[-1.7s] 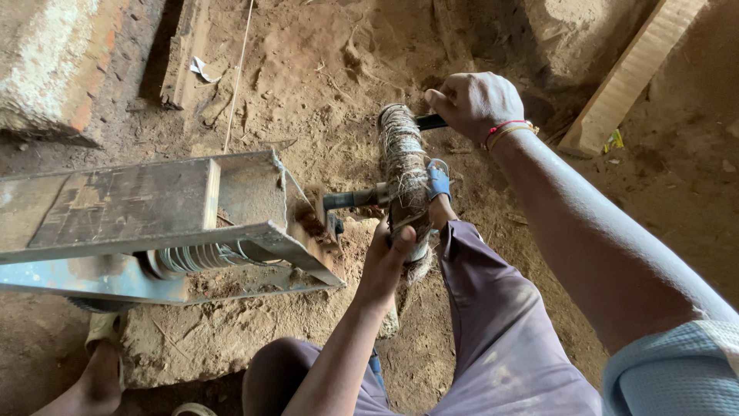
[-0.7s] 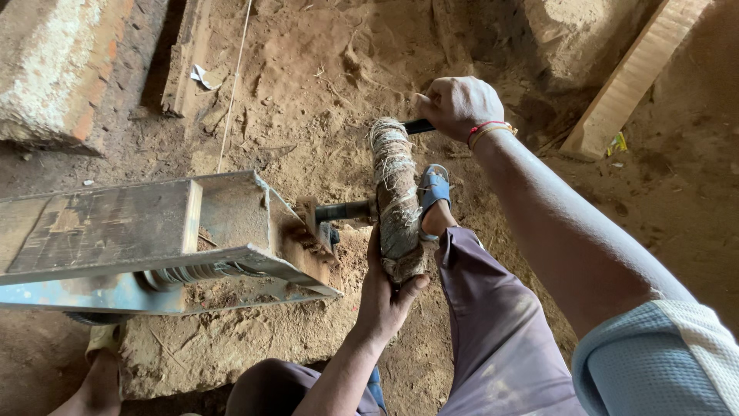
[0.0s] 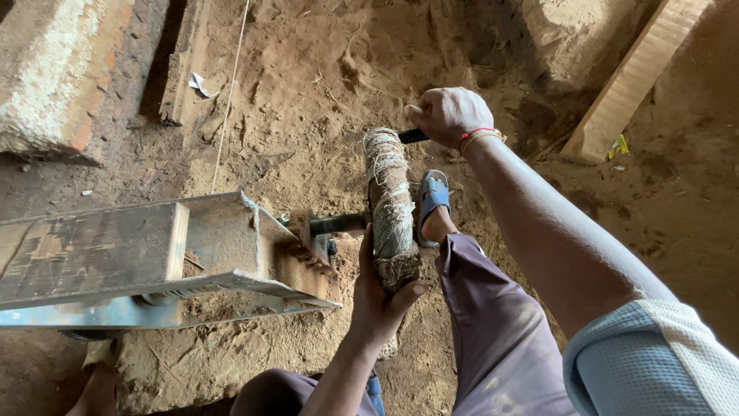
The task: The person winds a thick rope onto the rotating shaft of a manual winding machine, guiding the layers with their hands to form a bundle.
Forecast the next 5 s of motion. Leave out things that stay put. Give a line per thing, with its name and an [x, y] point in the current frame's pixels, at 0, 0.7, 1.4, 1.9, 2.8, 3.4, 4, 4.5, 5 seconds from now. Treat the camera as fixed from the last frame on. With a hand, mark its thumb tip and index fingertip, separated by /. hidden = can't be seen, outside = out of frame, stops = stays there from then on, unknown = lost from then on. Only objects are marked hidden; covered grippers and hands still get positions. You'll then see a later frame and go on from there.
left hand: [422, 286]/[365, 227] [423, 282]/[369, 232] [421, 278]/[372, 225] [419, 269]/[367, 221] [429, 260]/[366, 215] [420, 235]/[361, 184] [413, 203]/[355, 156] [410, 193]/[351, 149] [406, 176]/[351, 136]
right hand: [409, 111]/[427, 116] [411, 108]/[430, 118] [407, 142]/[420, 130] [406, 144]/[420, 138] [404, 150]/[415, 148] [404, 160]/[413, 154] [409, 187]/[409, 155] [408, 197]/[408, 166] [410, 207]/[410, 176]

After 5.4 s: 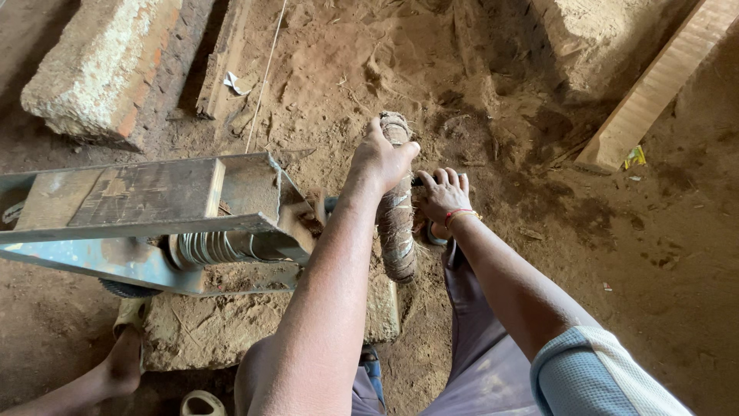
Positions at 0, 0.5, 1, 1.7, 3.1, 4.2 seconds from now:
left hand: [413, 150]/[369, 118] [410, 145]/[371, 118] [410, 144]/[372, 122] [407, 171]/[369, 123] [403, 161]/[376, 122] [401, 154]/[383, 133]
right hand: [421, 197]/[420, 172] [416, 206]/[418, 181] [411, 209]/[421, 192] [414, 209]/[423, 190] [418, 222]/[423, 202] [417, 226]/[426, 213]

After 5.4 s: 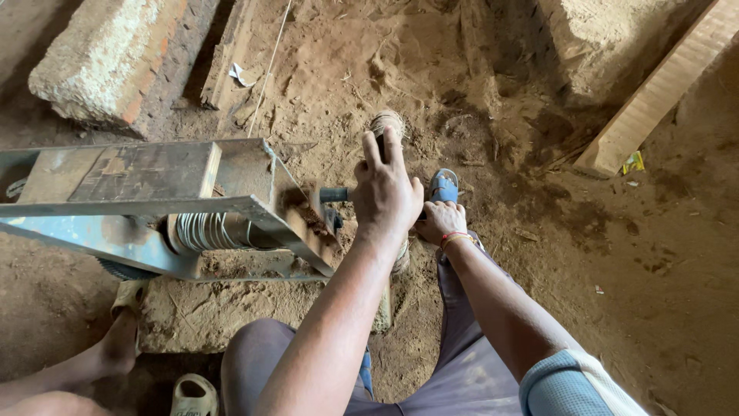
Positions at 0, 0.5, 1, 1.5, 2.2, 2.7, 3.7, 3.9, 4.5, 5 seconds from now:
left hand: [409, 180]/[382, 124] [398, 170]/[381, 114] [398, 167]/[379, 111] [397, 157]/[380, 114] [399, 142]/[380, 109] [397, 143]/[381, 107] [402, 136]/[390, 119] [402, 133]/[392, 121] [405, 130]/[394, 124] [412, 116]/[403, 118]
right hand: [411, 226]/[424, 212] [414, 231]/[423, 217] [415, 233]/[423, 221] [413, 238]/[423, 226] [417, 244]/[424, 226] [415, 239]/[416, 218] [402, 245]/[389, 226] [402, 242]/[390, 224] [370, 209]/[409, 156] [367, 198]/[404, 143]

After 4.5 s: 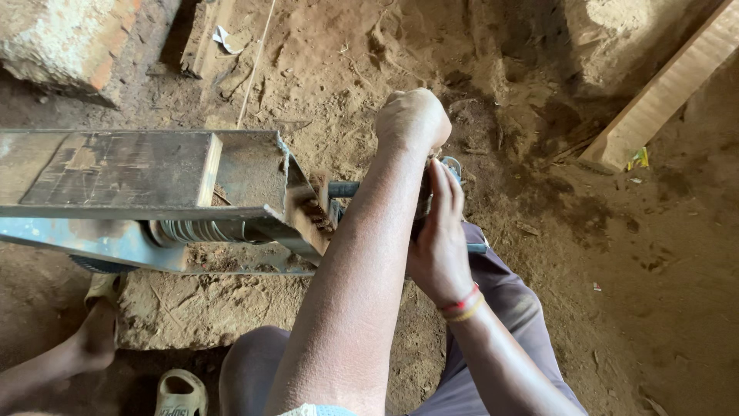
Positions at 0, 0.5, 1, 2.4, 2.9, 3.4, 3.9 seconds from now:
twine-wrapped hand wheel with crank handle: [421, 185] [413, 187] [408, 195] [408, 194] [406, 197] [410, 195] [412, 189]
left hand: [426, 125]/[412, 117] [434, 110]/[421, 111] [393, 288]/[383, 230] [428, 287]/[390, 213] [400, 290]/[396, 206] [404, 278]/[396, 213] [405, 265]/[410, 218]
right hand: [390, 218]/[441, 160] [385, 204]/[432, 144] [391, 214]/[427, 148] [389, 165]/[413, 108] [389, 162]/[414, 103] [391, 155]/[414, 99] [390, 139]/[414, 95]

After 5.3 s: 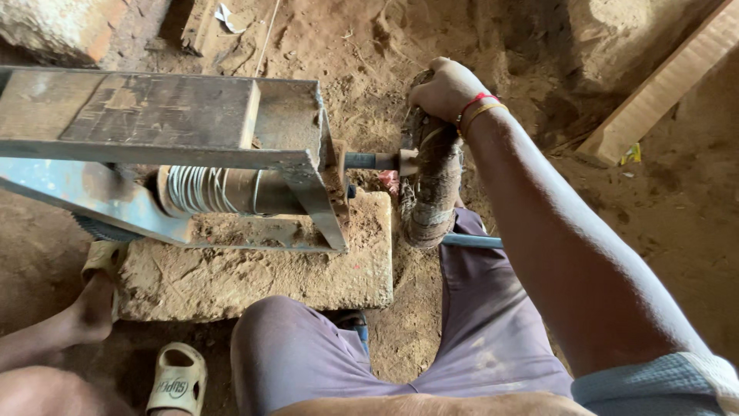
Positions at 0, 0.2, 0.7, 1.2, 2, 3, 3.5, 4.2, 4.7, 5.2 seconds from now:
left hand: [442, 273]/[437, 269] [463, 359]/[464, 342] [418, 250]/[397, 187] [426, 239]/[425, 196] [428, 214]/[428, 193] [422, 224]/[407, 182] [424, 203]/[426, 181] [430, 232]/[436, 218] [435, 216]/[439, 212] [439, 240]/[438, 213]
right hand: [411, 100]/[428, 72] [410, 100]/[423, 78] [410, 102]/[421, 84] [409, 101]/[423, 82] [408, 99]/[421, 100] [405, 125]/[411, 86] [409, 108]/[407, 81] [412, 105]/[403, 83] [410, 97]/[401, 88] [410, 95]/[401, 87]

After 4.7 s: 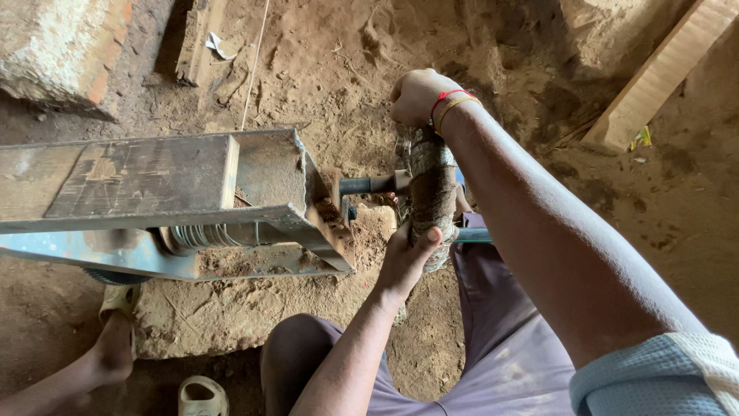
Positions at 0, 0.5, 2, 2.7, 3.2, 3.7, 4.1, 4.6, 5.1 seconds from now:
left hand: [435, 236]/[441, 227] [441, 261]/[440, 228] [445, 251]/[441, 222] [444, 242]/[439, 222] [442, 228]/[438, 213] [446, 280]/[410, 222] [444, 273]/[422, 227] [448, 272]/[436, 243] [414, 266]/[402, 214]
right hand: [401, 114]/[393, 105] [401, 112]/[392, 103] [391, 75]/[400, 57] [400, 141]/[404, 100] [399, 128]/[399, 94] [399, 126]/[398, 94] [399, 125]/[397, 96] [399, 116]/[395, 101] [396, 114]/[391, 104]

